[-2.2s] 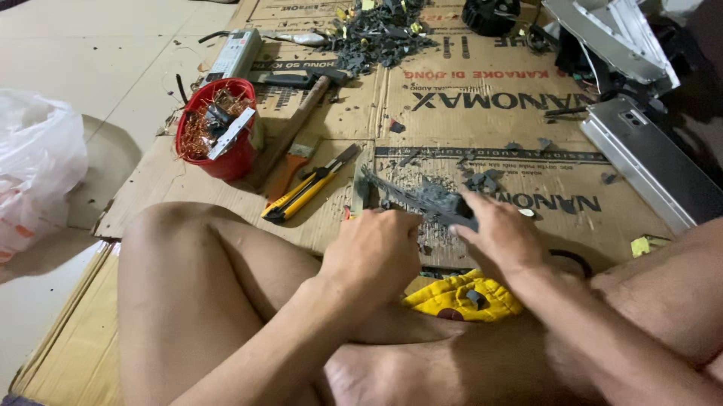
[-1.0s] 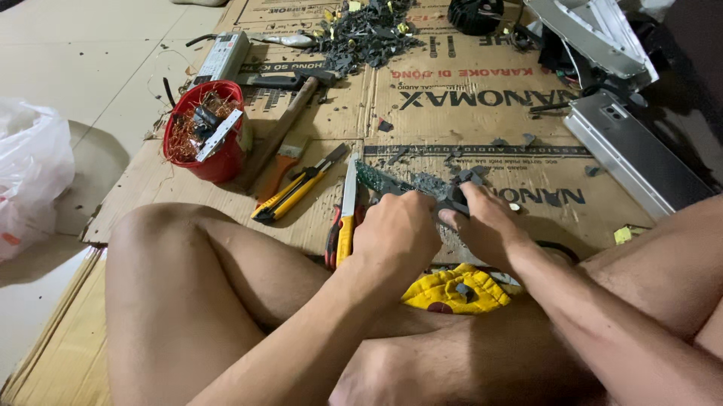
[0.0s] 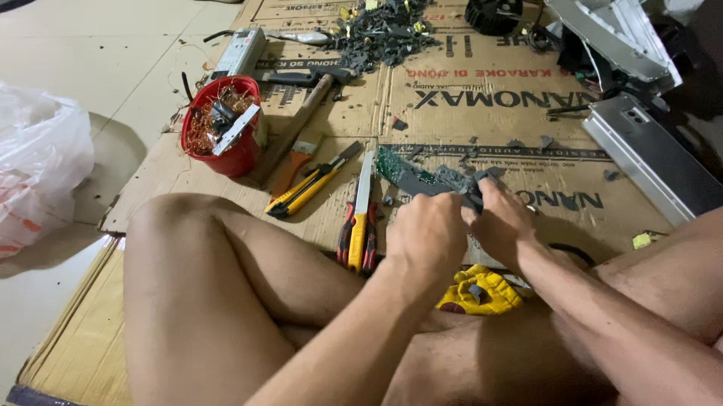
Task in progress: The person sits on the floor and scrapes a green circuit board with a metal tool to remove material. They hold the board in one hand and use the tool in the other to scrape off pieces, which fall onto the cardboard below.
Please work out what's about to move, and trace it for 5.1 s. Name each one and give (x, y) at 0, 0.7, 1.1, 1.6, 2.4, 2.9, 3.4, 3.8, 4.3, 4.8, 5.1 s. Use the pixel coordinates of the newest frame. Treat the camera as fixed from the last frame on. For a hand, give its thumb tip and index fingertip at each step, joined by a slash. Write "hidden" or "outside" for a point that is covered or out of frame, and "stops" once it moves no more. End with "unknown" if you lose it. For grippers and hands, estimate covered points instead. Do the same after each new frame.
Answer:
left hand: (452, 218)/(460, 223) (465, 214)/(464, 220) (445, 227)/(450, 230) (435, 224)/(443, 228) (458, 228)/(459, 236) (444, 222)/(451, 226) (454, 232)/(455, 236) (448, 228)/(465, 230) (445, 231)/(461, 233) (457, 225)/(466, 229) (452, 227)/(460, 226)
right hand: (463, 215)/(474, 204) (477, 226)/(479, 209) (461, 224)/(476, 219) (462, 223)/(477, 218) (458, 225)/(473, 221) (462, 219)/(478, 214) (463, 222)/(480, 217) (456, 223)/(481, 212) (456, 228)/(483, 206) (467, 219)/(491, 210) (460, 222)/(486, 205)

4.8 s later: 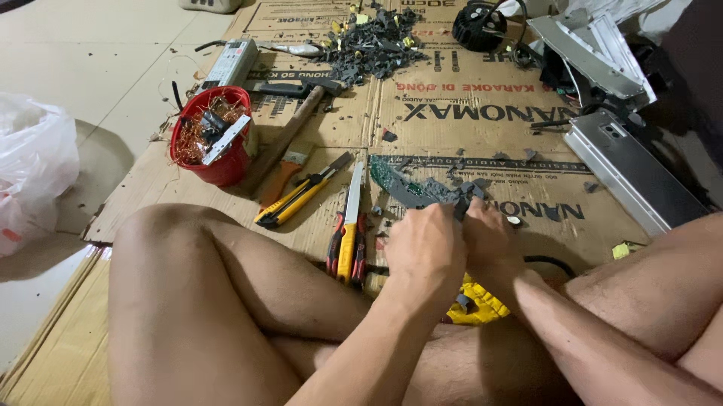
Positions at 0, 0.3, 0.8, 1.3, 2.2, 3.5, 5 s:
green circuit board with gray coating: (420, 194) (418, 193) (416, 189) (412, 187) (422, 189) (425, 203) (410, 214)
left hand: (443, 230)/(452, 234) (437, 232)/(445, 231) (434, 232)/(438, 232) (450, 214)/(443, 225) (454, 218)/(460, 221) (403, 253)/(403, 270) (414, 246)/(416, 243)
right hand: (454, 224)/(477, 215) (447, 226)/(472, 210) (441, 225)/(464, 215) (457, 229)/(466, 215) (464, 218)/(464, 223) (450, 177)/(454, 186) (425, 236)/(454, 225)

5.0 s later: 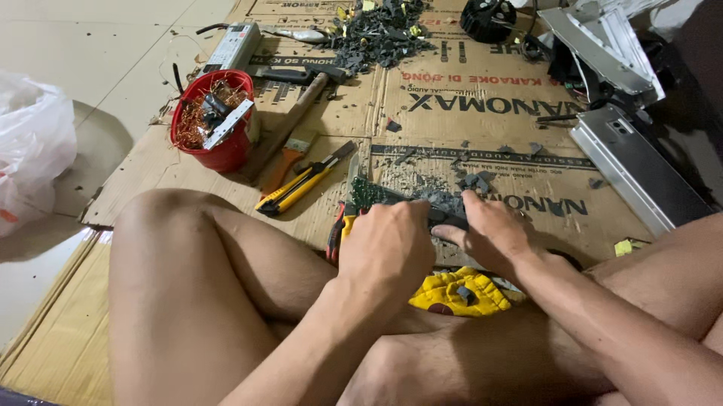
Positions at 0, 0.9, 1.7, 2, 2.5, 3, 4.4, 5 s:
green circuit board with gray coating: (416, 206) (382, 199) (409, 202) (410, 202) (402, 191) (417, 196) (436, 197) (436, 190)
left hand: (422, 237)/(424, 234) (429, 213)/(433, 217) (428, 231)/(439, 234) (435, 236)/(441, 235) (467, 210)/(448, 236) (435, 232)/(428, 237) (417, 227)/(416, 222) (445, 220)/(452, 235)
right hand: (431, 229)/(460, 218) (452, 237)/(459, 212) (452, 227)/(469, 221) (449, 232)/(458, 225) (445, 236)/(452, 221) (446, 233)/(463, 224) (453, 223)/(478, 207) (447, 230)/(472, 224)

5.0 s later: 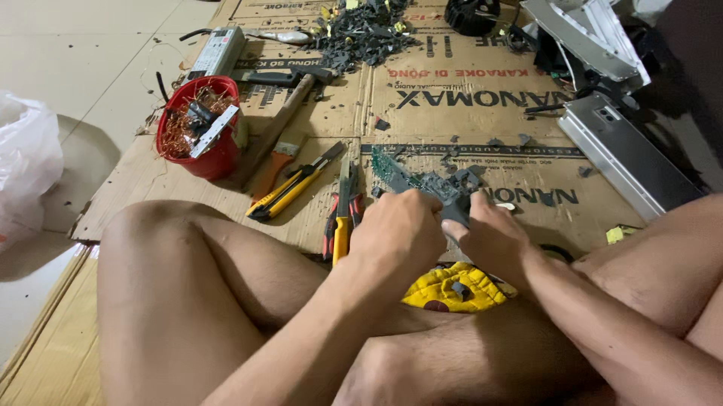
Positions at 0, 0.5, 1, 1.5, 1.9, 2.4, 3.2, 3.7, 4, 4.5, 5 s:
green circuit board with gray coating: (426, 188) (451, 199) (442, 191) (446, 196) (446, 185) (447, 187) (432, 201) (430, 198) (430, 196) (428, 200) (432, 203)
thin metal screwdriver: hidden hidden hidden hidden hidden hidden hidden (421, 220) (417, 215) (411, 223) (404, 221)
left hand: (433, 219)/(442, 234) (442, 200)/(433, 208) (442, 204)/(434, 215) (431, 216)/(427, 226) (446, 205)/(440, 216) (454, 212)/(447, 217) (440, 237)/(440, 257) (452, 207)/(436, 230) (455, 224)/(448, 241) (444, 239)/(438, 251) (412, 232)/(398, 235)
right hand: (439, 228)/(464, 220) (446, 225)/(472, 224) (449, 232)/(478, 220) (460, 227)/(478, 219) (455, 238)/(470, 229) (460, 246)/(471, 226) (459, 205)/(477, 209) (447, 205)/(467, 207) (460, 203)/(480, 208) (452, 207)/(469, 222) (458, 201)/(475, 206)

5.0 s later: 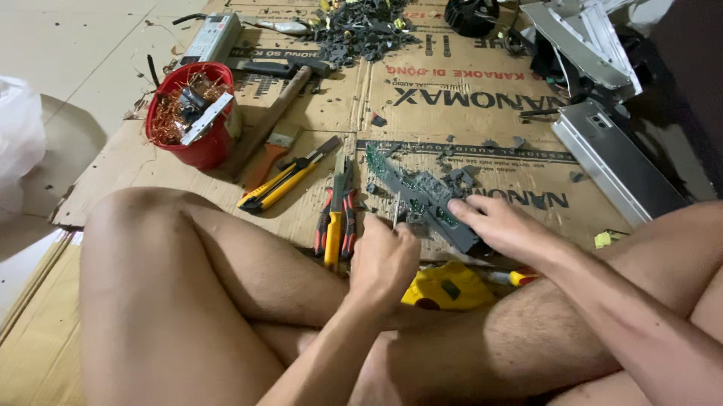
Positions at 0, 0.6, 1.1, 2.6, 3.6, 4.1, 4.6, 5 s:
green circuit board with gray coating: (425, 201) (401, 206) (417, 200) (417, 196) (411, 195) (416, 197) (411, 206) (406, 198)
thin metal screwdriver: (396, 218) hidden hidden hidden hidden hidden (395, 238) (399, 233)
left hand: (405, 228)/(390, 232) (397, 250)/(404, 247) (400, 247)/(403, 238) (404, 239)/(394, 241) (402, 245)/(399, 249) (401, 242)/(397, 238) (388, 248)/(390, 245) (400, 247)/(401, 251)
right hand: (451, 199)/(467, 205) (442, 236)/(453, 213) (424, 241)/(467, 215) (429, 249)/(471, 210) (466, 195)/(451, 234) (417, 250)/(461, 219) (435, 220)/(464, 215) (427, 224)/(446, 209)

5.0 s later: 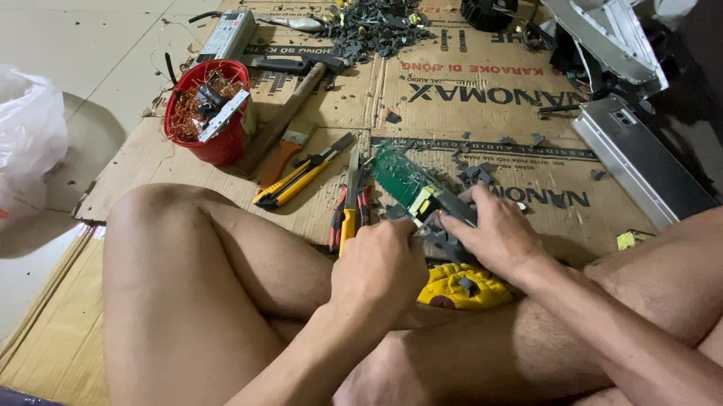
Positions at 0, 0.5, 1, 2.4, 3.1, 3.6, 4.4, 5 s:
green circuit board with gray coating: (421, 194) (425, 191) (427, 186) (411, 195) (470, 171) (471, 184) (466, 201) (468, 204)
thin metal screwdriver: (416, 230) (428, 221) (439, 212) hidden hidden hidden hidden hidden
left hand: (417, 244)/(417, 249) (422, 233)/(435, 228) (434, 218)/(432, 216) (434, 235)/(431, 230) (424, 225)/(429, 226) (467, 232)/(449, 229) (420, 261)/(425, 261) (423, 282)/(441, 281)
right hand: (443, 221)/(463, 205) (450, 222)/(469, 206) (454, 223)/(469, 215) (435, 240)/(448, 233) (452, 212)/(481, 200) (466, 192)/(493, 195) (457, 176)/(520, 151) (483, 175)/(510, 154)

